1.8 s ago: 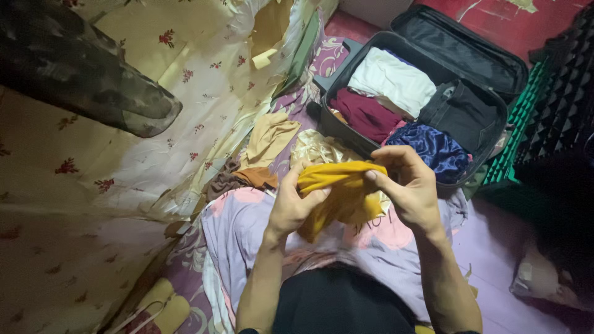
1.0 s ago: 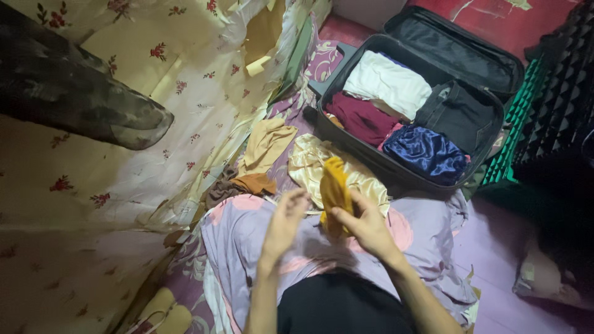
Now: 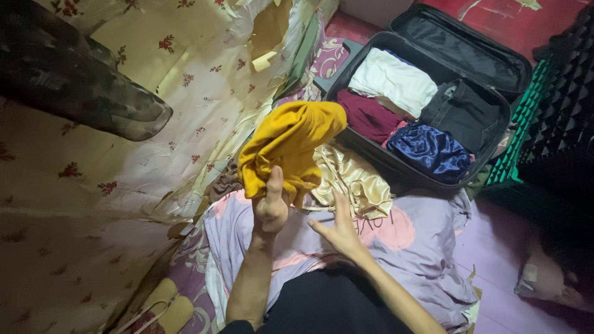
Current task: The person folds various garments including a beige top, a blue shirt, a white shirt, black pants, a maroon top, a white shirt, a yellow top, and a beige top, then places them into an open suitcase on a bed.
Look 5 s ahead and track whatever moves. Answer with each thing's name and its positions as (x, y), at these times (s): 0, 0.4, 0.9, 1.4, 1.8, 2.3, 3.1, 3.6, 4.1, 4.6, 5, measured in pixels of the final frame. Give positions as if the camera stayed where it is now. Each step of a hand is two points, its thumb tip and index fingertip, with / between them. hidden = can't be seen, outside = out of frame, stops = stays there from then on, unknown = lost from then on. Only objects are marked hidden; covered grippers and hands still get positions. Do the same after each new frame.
mustard yellow top: (286, 148) (282, 146) (301, 190) (328, 201) (337, 204) (367, 182) (373, 148) (369, 117) (359, 109) (367, 112) (367, 112)
left hand: (277, 179)/(275, 160) (271, 171)/(257, 152) (282, 176)/(290, 167) (332, 215)/(337, 194) (329, 209)/(337, 196) (368, 211)/(368, 177) (369, 151)/(367, 139) (324, 185)/(323, 179) (255, 172)/(245, 166) (251, 153)/(248, 155) (246, 140)/(249, 142)
right hand: (311, 224)/(334, 190) (294, 207)/(293, 192) (334, 227)/(324, 208) (334, 208)/(346, 164) (353, 214)/(349, 199) (369, 196)/(363, 183) (395, 142)/(384, 136) (383, 100)/(382, 100) (361, 121)/(365, 107) (357, 196)/(356, 180) (350, 193)/(348, 182)

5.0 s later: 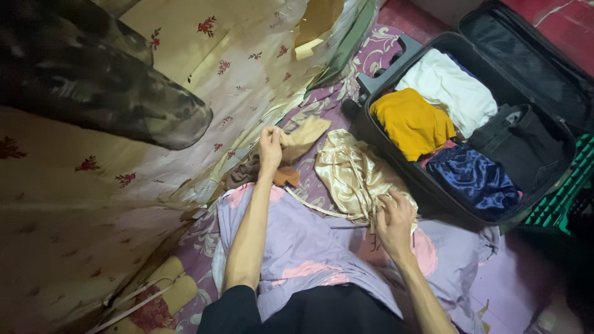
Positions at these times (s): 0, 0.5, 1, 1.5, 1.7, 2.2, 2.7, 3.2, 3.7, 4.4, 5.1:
beige ribbed top: (302, 138) (311, 147) (343, 184) (353, 201) (368, 208) (396, 185) (390, 206) (384, 217) (376, 206) (379, 227) (378, 219)
left hand: (278, 129)/(280, 131) (304, 121)/(308, 121) (347, 171)/(351, 169) (314, 161)/(315, 158) (354, 187)/(346, 166) (365, 191)/(363, 181) (303, 166)/(313, 170) (290, 172)/(313, 154) (309, 169)/(321, 154) (358, 231)/(369, 222) (348, 200)/(355, 198)
right hand: (380, 211)/(380, 198) (364, 208)/(365, 198) (351, 195)/(353, 174) (400, 208)/(394, 210) (397, 198)/(392, 206) (430, 212)/(407, 197) (458, 204)/(449, 195) (428, 201)/(413, 216) (414, 206)/(403, 207) (398, 213)/(388, 224) (421, 211)/(408, 220)

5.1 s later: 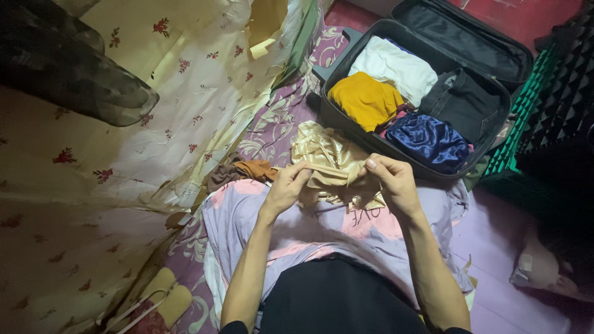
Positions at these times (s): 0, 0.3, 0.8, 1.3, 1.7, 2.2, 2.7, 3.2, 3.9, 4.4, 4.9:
beige ribbed top: (340, 181) (337, 183) (352, 178) (342, 185) (354, 185) (302, 174) (312, 184) (316, 185) (327, 195) (331, 217) (353, 196)
left hand: (311, 170)/(318, 169) (309, 166)/(319, 171) (322, 188)/(318, 192) (310, 186)/(317, 176) (350, 180)/(351, 173) (239, 132)/(252, 127) (240, 149)/(238, 155) (238, 165)/(243, 163) (241, 152)/(244, 158) (260, 210)/(246, 206) (253, 160)/(261, 157)
right hand: (371, 162)/(363, 174) (371, 159)/(363, 170) (397, 145)/(385, 155) (385, 147)/(378, 160) (356, 151)/(352, 165) (356, 199)/(363, 198) (397, 169)/(395, 174) (409, 171)/(402, 172) (418, 220)/(405, 218) (419, 219)/(426, 208) (424, 215)/(434, 218)

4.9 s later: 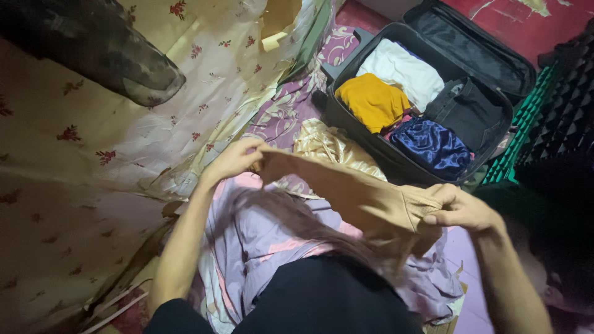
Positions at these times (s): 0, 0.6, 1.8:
beige ribbed top: (357, 199) (342, 214) (333, 230)
left hand: (260, 157)/(268, 154) (315, 150)/(327, 158) (301, 190)/(311, 188)
right hand: (427, 223)/(436, 227) (376, 238)/(382, 242) (359, 244)/(367, 242)

